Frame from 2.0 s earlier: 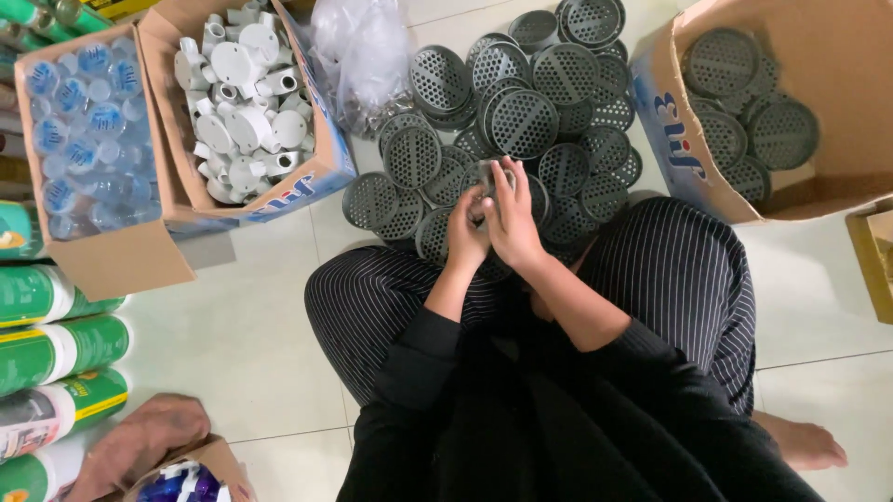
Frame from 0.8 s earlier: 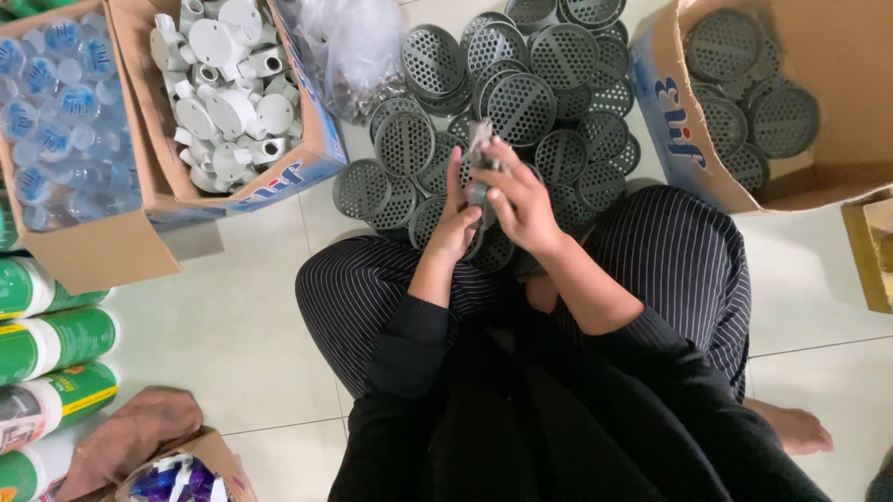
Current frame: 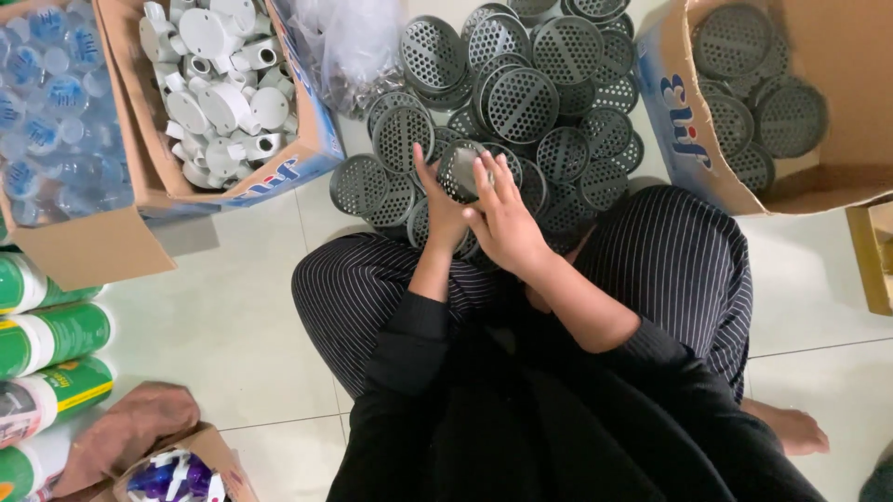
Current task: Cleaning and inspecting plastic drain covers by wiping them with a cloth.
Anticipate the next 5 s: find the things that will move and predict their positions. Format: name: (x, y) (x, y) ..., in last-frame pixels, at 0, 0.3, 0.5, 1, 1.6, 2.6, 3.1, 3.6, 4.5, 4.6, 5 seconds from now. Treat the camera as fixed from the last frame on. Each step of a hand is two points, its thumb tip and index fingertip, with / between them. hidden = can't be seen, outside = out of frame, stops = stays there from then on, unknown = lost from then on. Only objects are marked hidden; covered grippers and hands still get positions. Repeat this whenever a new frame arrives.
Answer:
grey wiping cloth: (466, 170) (501, 176) (514, 184) (431, 157) (441, 169) (438, 193) (506, 147) (507, 195) (475, 189) (493, 177) (488, 156)
grey perforated drain cover: (463, 173) (496, 193) (511, 200) (462, 170) (466, 187) (439, 198) (483, 204) (481, 185) (475, 183) (475, 185) (474, 193)
left hand: (500, 200)/(416, 147) (528, 236)/(475, 151) (525, 256)/(494, 157) (430, 186)/(467, 153) (443, 184)/(474, 176) (407, 181)/(429, 154) (460, 186)/(470, 173) (468, 166)/(463, 150) (426, 161)/(480, 151) (428, 164)/(473, 156) (444, 176)/(481, 168)
right hand: (468, 204)/(478, 158) (502, 173)/(506, 135) (529, 149)/(503, 137) (445, 242)/(443, 190) (446, 250)/(445, 199) (467, 226)/(456, 202) (528, 179)/(514, 169) (488, 196)/(480, 184) (484, 222)/(475, 210) (496, 203)/(486, 190) (481, 187)/(473, 169)

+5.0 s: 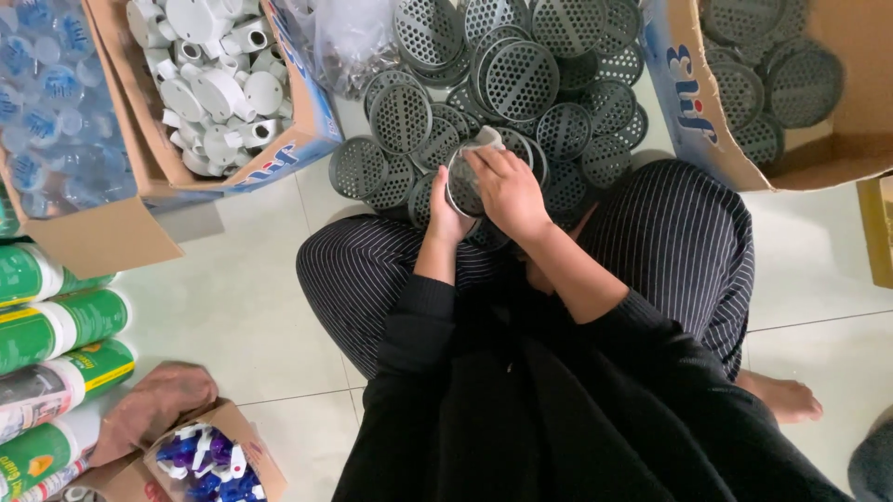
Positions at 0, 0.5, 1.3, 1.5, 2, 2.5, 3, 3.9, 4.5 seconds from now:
grey wiping cloth: (484, 141) (472, 208) (484, 165) (472, 191) (476, 185) (487, 176) (520, 182) (649, 101) (510, 145)
grey perforated drain cover: (472, 179) (464, 173) (481, 174) (477, 171) (476, 170) (482, 175) (513, 174) (740, 81) (740, 81)
small grey perforated drain cover: (564, 131) (564, 131) (564, 131) (564, 131) (564, 131) (564, 131) (564, 131) (574, 120) (495, 195)
left hand: (442, 161)/(479, 152) (427, 157)/(465, 140) (444, 165)/(476, 154) (425, 153)/(468, 140) (438, 170)/(466, 134) (440, 172)/(470, 134) (450, 146)/(502, 146) (592, 149)/(569, 74) (512, 232)/(492, 160)
right hand: (478, 173)/(469, 155) (469, 202)/(469, 191) (475, 190)/(470, 171) (466, 204)/(459, 186) (470, 199)/(468, 182) (482, 184)/(485, 168) (525, 163)/(528, 137) (683, 88)/(674, 81) (500, 156)/(503, 155)

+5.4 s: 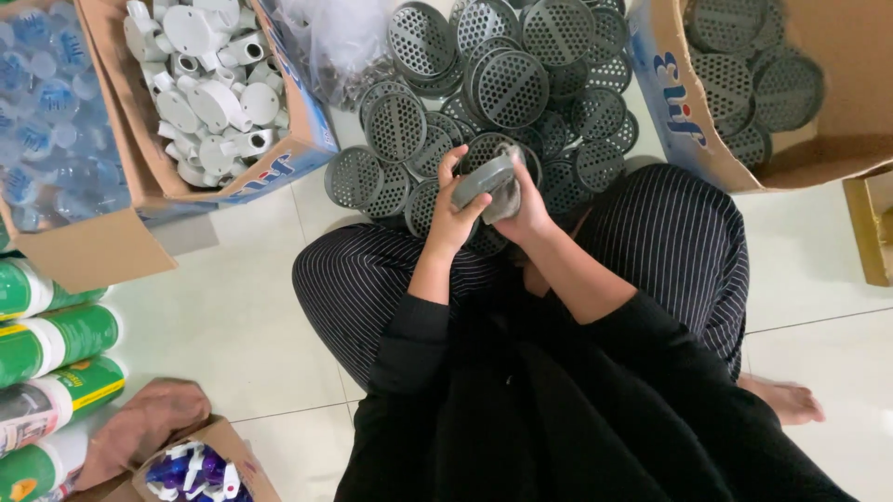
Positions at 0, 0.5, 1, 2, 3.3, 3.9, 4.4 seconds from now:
grey wiping cloth: (504, 192) (461, 221) (488, 180) (469, 180) (480, 175) (476, 165) (474, 166)
small grey perforated drain cover: (483, 181) (445, 191) (459, 191) (465, 190) (456, 179) (481, 209) (475, 200)
left hand: (488, 192)/(486, 173) (418, 177)/(452, 156) (424, 170)/(464, 147) (435, 179)/(465, 153) (437, 174)/(437, 150) (482, 184)/(472, 168) (465, 172)/(445, 160)
right hand: (513, 160)/(491, 163) (452, 230)/(455, 201) (488, 185)/(488, 161) (468, 190)/(467, 173) (484, 184)/(490, 150) (497, 152)/(468, 168) (474, 166)/(470, 161)

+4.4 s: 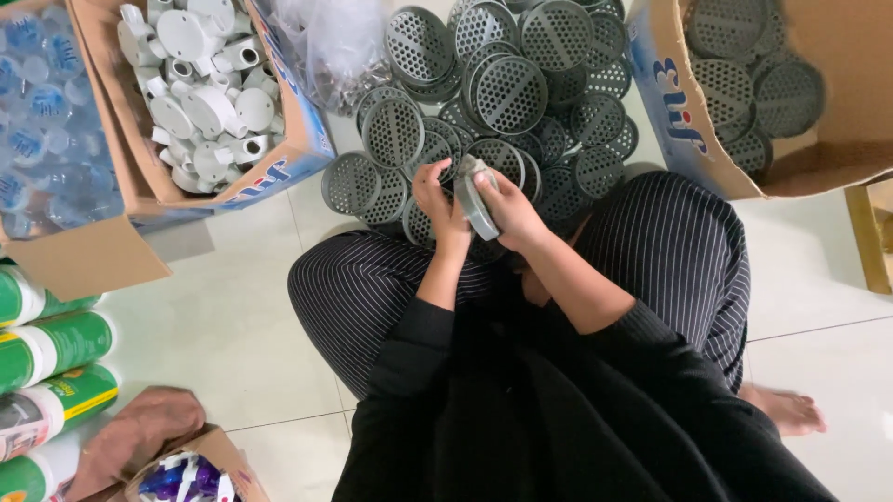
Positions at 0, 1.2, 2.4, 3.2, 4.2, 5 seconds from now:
grey wiping cloth: (474, 170) (485, 156) (493, 202) (485, 184) (502, 194) (491, 199)
small grey perforated drain cover: (476, 205) (426, 157) stops
grey perforated drain cover: hidden (474, 192) (470, 213) (474, 180) stops
left hand: (465, 177)/(445, 164) (483, 180)/(477, 179) (462, 191)/(463, 205) (460, 183)/(465, 157) (421, 183)/(481, 163) (453, 192)/(456, 149)
right hand: (474, 171)/(471, 165) (501, 160)/(499, 137) (505, 185)/(482, 185) (474, 210)/(492, 173) (479, 241)/(495, 184) (472, 244)/(489, 185)

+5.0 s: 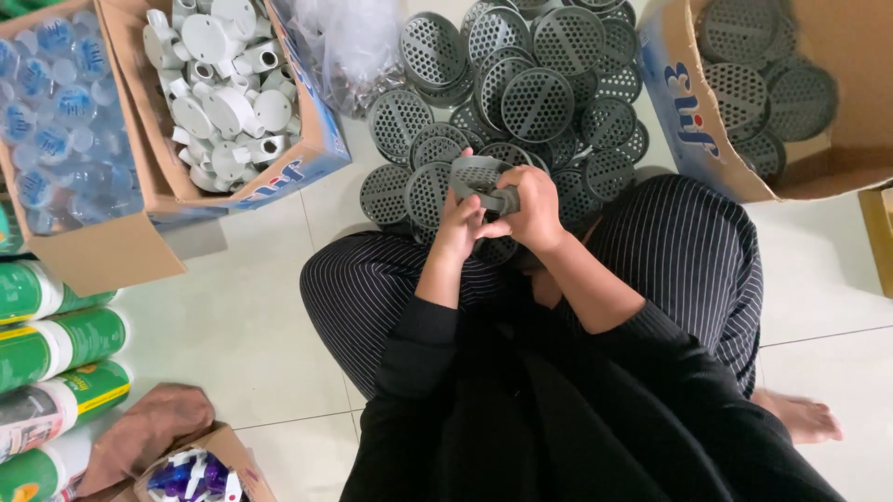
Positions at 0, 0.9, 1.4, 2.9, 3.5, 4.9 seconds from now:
grey wiping cloth: (502, 199) (503, 190) (508, 191) (484, 213) (498, 174) (537, 173)
grey perforated drain cover: (480, 183) (480, 178) (488, 180) (445, 182) (488, 194) (497, 180)
left hand: (465, 192)/(468, 151) (458, 184)/(490, 166) (442, 186)/(473, 169) (431, 191)/(416, 155) (444, 195)/(463, 147) (463, 155)/(455, 161)
right hand: (483, 243)/(500, 186) (480, 235)/(501, 178) (485, 231)/(504, 179) (493, 191)/(489, 164) (472, 199)/(467, 177) (511, 159)/(520, 159)

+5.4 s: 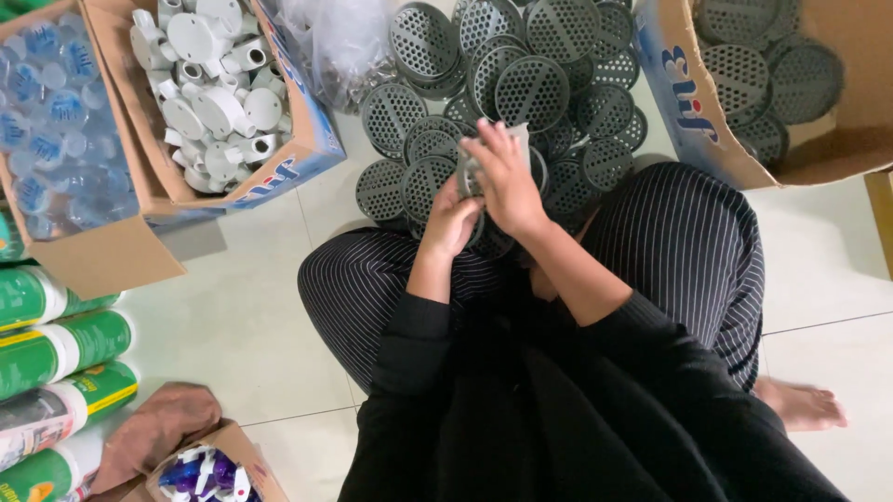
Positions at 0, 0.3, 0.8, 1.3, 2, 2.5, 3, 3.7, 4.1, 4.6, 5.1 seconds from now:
grey wiping cloth: (511, 145) (515, 142) (511, 132) (543, 183) (570, 112) (498, 177) (504, 195) (496, 187) (505, 173) (504, 191) (506, 163)
grey perforated drain cover: (474, 174) (484, 170) (483, 175) (497, 174) (706, 25) stops
grey perforated drain cover: (427, 190) (427, 190) (427, 190) (427, 190) (469, 166) (487, 194) (491, 212) (495, 209) (490, 187) (480, 176) (490, 180)
left hand: (487, 193)/(480, 156) (482, 192)/(482, 160) (445, 175)/(481, 155) (454, 161)/(466, 152) (503, 185)/(439, 130) (513, 228)/(485, 161) (501, 251)/(492, 169) (493, 254)/(487, 164) (498, 199)/(479, 198) (430, 177)/(459, 162) (458, 177)/(463, 199)
right hand: (481, 173)/(466, 141) (492, 169)/(489, 132) (509, 149)/(517, 113) (501, 176)/(514, 172) (585, 119)/(602, 109) (481, 169)/(477, 169) (487, 201)/(487, 194) (510, 157)/(493, 174) (502, 159)/(499, 160) (534, 148)/(514, 157) (503, 148)/(499, 154)

